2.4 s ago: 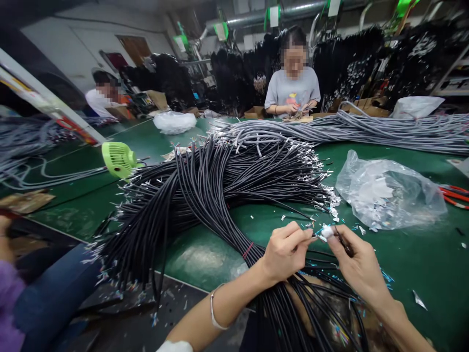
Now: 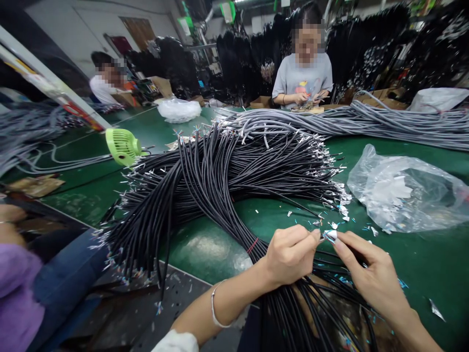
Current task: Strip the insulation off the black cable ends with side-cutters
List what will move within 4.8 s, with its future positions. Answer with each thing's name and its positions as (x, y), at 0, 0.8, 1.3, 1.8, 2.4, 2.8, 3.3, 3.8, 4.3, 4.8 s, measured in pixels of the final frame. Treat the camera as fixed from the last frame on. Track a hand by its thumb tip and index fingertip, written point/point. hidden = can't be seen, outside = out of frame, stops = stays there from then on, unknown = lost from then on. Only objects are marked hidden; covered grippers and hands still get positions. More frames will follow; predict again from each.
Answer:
small dark side-cutters: (356, 255) (356, 256) (360, 256) (373, 254) (364, 248) (367, 259) (370, 246) (365, 251) (372, 254) (374, 252)
black cable with exposed wires: (320, 237) (319, 238) (320, 234) (321, 241) (328, 247) stops
left hand: (316, 237)/(320, 244) (315, 237)/(321, 240) (320, 239)/(322, 237) (331, 246)/(324, 257) (334, 250)/(334, 258) (333, 251)/(333, 259) (334, 250)/(332, 260) (335, 247)/(332, 260) (335, 243)/(326, 259) (332, 247)/(331, 262)
right hand: (333, 244)/(323, 235) (334, 245)/(323, 236) (338, 245)/(331, 237) (345, 245)/(339, 240) (341, 245)/(346, 251) (342, 251)/(345, 255) (344, 245)/(345, 252) (341, 247)/(343, 254) (346, 242)/(349, 242) (340, 245)/(347, 246)

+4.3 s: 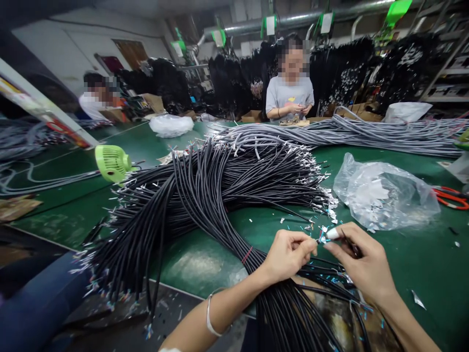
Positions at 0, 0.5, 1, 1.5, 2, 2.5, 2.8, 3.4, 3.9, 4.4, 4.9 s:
small dark side-cutters: (353, 248) (355, 246) (350, 251) (361, 233) (351, 247) (348, 249) (353, 252) (347, 248) (350, 255) (355, 245) (341, 240)
black cable with exposed wires: (314, 242) (315, 245) (314, 245) (306, 230) (316, 238) (314, 236) (315, 237) (316, 236) (316, 239) (317, 246) (306, 237)
left hand: (321, 241)/(315, 258) (319, 246)/(320, 261) (317, 244)/(315, 265) (317, 238)/(313, 246) (324, 241)/(319, 251) (321, 234)/(315, 252) (323, 235)/(317, 253) (326, 239)/(316, 249) (328, 243)/(315, 247) (331, 257)/(313, 255) (314, 242)/(306, 245)
right hand: (331, 241)/(334, 240) (326, 243)/(332, 243) (329, 246)/(330, 248) (340, 231)/(340, 232) (328, 239)/(328, 248) (325, 243)/(323, 242) (330, 244)/(333, 226) (327, 241)/(334, 231) (336, 252)/(339, 229) (326, 244)/(328, 233) (330, 238)/(324, 229)

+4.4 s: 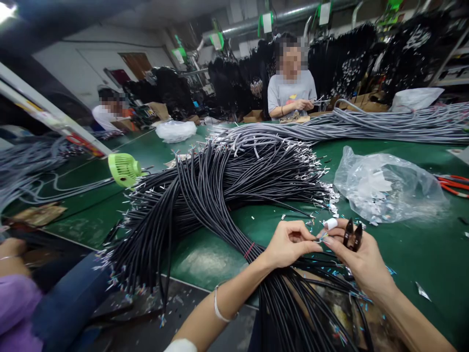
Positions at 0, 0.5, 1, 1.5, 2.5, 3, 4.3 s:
small dark side-cutters: (353, 237) (340, 232) (342, 246) (343, 245) (353, 241) (347, 239) hidden
black cable with exposed wires: (314, 240) (304, 231) (305, 233) (306, 232) (314, 240) (312, 236) (311, 231)
left hand: (327, 249)/(311, 248) (312, 235)/(304, 238) (312, 237)/(305, 239) (313, 236)/(308, 233) (321, 243)/(316, 247) (319, 238)/(318, 238) (316, 236)/(316, 246)
right hand: (323, 237)/(326, 227) (327, 231)/(323, 222) (321, 239)/(313, 236) (323, 238)/(316, 234) (324, 237)/(331, 242) (323, 238)/(327, 243) unknown

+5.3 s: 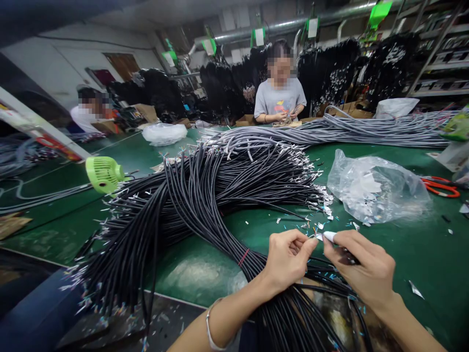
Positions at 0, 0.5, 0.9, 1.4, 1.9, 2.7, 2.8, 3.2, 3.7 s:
small dark side-cutters: (346, 254) (346, 241) (347, 240) (348, 240) (352, 251) (347, 240) (348, 242) (357, 224) (354, 224)
left hand: (316, 239)/(312, 252) (316, 240)/(309, 249) (319, 241)/(312, 249) (316, 242)/(308, 252) (316, 242)/(307, 251) (317, 239)/(310, 248) (310, 231)/(307, 241) (317, 244)/(316, 240) (331, 258)/(332, 259)
right hand: (329, 245)/(326, 244) (323, 239)/(321, 242) (323, 238)/(321, 239) (325, 241)/(322, 229) (325, 243)/(322, 230) (322, 240)/(320, 229) (324, 238)/(322, 226) (339, 222)/(336, 229) (338, 219)/(336, 229)

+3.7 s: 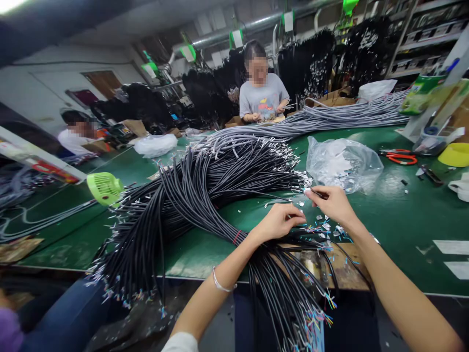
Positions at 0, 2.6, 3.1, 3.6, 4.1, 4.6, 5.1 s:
small dark side-cutters: (320, 194) hidden hidden (321, 201) (312, 203) (313, 207) (314, 208)
black cable with exposed wires: (298, 217) hidden hidden (297, 209) (286, 204) stops

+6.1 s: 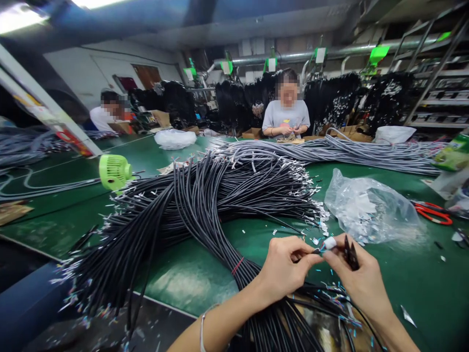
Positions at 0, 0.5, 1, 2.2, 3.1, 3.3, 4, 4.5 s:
small dark side-cutters: (350, 254) (342, 244) (348, 249) (351, 242) (343, 255) (343, 261) (346, 267) (348, 265)
black cable with exposed wires: (314, 251) (314, 250) (315, 244) (310, 239) (307, 245) (307, 247) (308, 249) (310, 247)
left hand: (322, 258)/(318, 263) (318, 253)/(319, 256) (316, 246)/(320, 262) (318, 239)/(322, 248) (317, 248)/(308, 251) (309, 247)/(307, 255) (304, 247)/(309, 257) (310, 249)/(313, 250)
right hand: (326, 249)/(330, 252) (323, 247)/(325, 250) (327, 245)/(330, 251) (339, 240)/(341, 239) (326, 248)/(321, 242) (326, 254)/(318, 244) (323, 256)/(314, 250) (327, 255)/(318, 248)

